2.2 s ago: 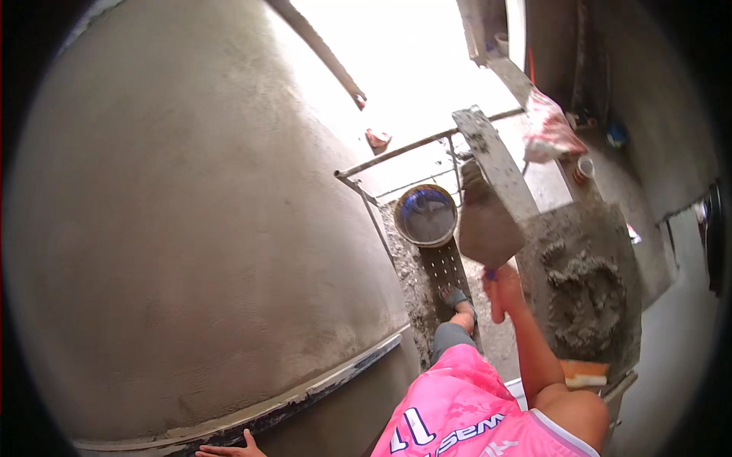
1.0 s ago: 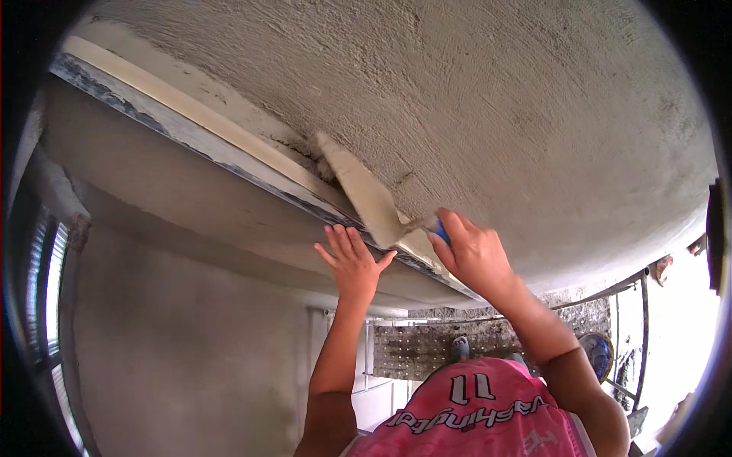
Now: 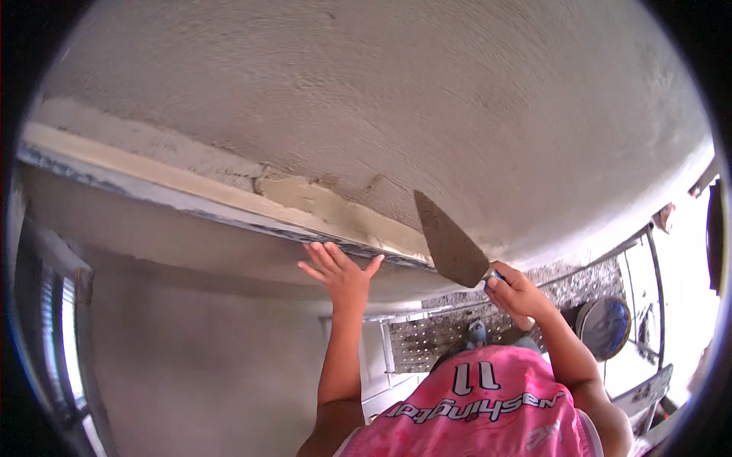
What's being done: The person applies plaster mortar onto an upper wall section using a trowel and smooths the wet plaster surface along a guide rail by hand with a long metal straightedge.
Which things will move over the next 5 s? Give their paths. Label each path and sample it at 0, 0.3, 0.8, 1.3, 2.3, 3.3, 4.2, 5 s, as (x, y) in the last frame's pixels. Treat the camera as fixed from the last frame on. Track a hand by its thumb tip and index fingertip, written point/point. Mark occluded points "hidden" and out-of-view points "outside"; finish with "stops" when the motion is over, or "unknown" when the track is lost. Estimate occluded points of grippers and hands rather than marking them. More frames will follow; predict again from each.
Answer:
pointed steel trowel with wooden handle and blue collar: (461, 257) (441, 290) (437, 248) (435, 236) (429, 244) (500, 424) (506, 435) (517, 453)
left hand: (382, 256)/(326, 244) (378, 252)/(325, 236) (384, 251)/(335, 233) (252, 190)/(184, 183) (356, 234)/(319, 226) (359, 185)/(333, 162) (335, 191)/(301, 172) (322, 189)/(286, 177)
right hand: (487, 286)/(481, 279) (448, 313)/(449, 293) (413, 261)/(410, 247) (415, 254)/(411, 249) (414, 266)/(411, 257) (504, 418)/(501, 417) (513, 430)/(511, 424) (521, 442)/(517, 438)

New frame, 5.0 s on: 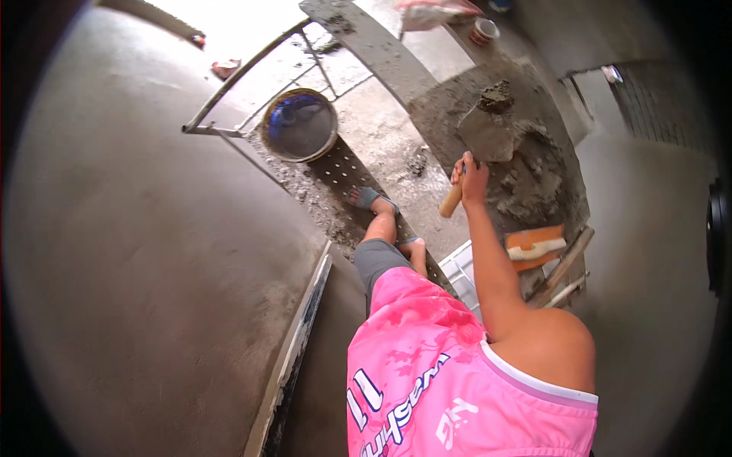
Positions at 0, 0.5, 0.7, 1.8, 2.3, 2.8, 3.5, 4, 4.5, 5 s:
pointed steel trowel with wooden handle and blue collar: (480, 146) (200, 294) (184, 391) outside (204, 279) (466, 168) (471, 188) (473, 170) (486, 161) (447, 118)
right hand: (463, 153)/(461, 162) (229, 304)/(237, 306) (209, 391)/(217, 391) outside (212, 275)/(223, 271) (458, 174)/(445, 184) (470, 198)/(454, 203) (470, 177)/(455, 180) (482, 168)/(465, 170) (461, 143)/(441, 157)

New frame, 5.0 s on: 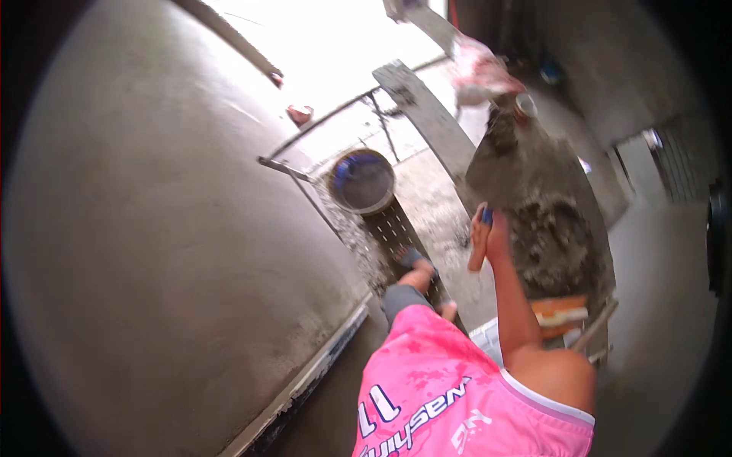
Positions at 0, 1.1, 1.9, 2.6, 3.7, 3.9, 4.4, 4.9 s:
pointed steel trowel with wooden handle and blue collar: (492, 183) (135, 429) outside hidden outside (197, 360) (458, 213) (518, 252)
right hand: (500, 205)/(483, 216) (145, 425)/(163, 431) outside outside (185, 433)/(199, 431) (203, 342)/(221, 354) (471, 232)/(461, 246) (514, 262)/(499, 265)

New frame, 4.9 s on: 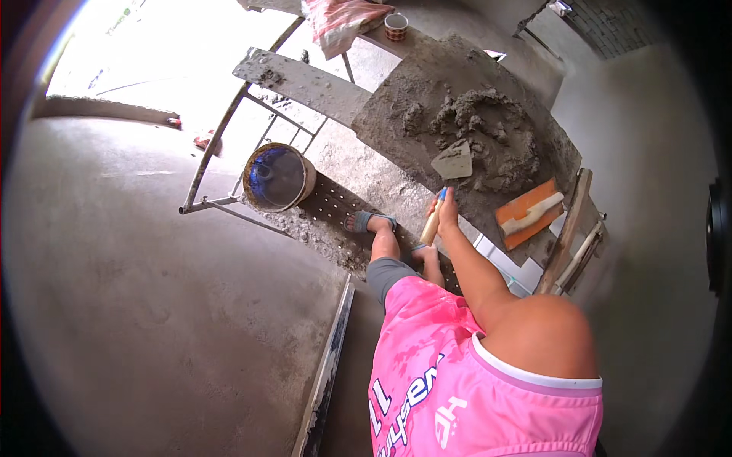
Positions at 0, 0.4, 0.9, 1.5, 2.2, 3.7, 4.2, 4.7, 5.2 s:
pointed steel trowel with wooden handle and blue collar: (450, 174) (455, 163) (470, 149) (452, 109) outside hidden hidden hidden hidden
right hand: (451, 186)/(437, 195) (458, 171)/(443, 179) (470, 154)/(456, 161) (459, 129)/(446, 144) (193, 456)/outside unknown

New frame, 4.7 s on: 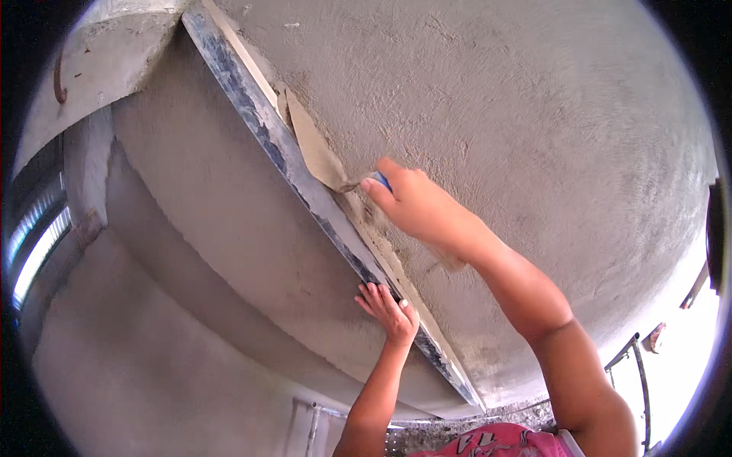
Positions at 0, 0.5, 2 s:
pointed steel trowel with wooden handle and blue collar: (332, 166) (374, 173) (366, 170)
right hand: (371, 181)/(385, 182) (414, 184)/(418, 204) (405, 184)/(409, 199)

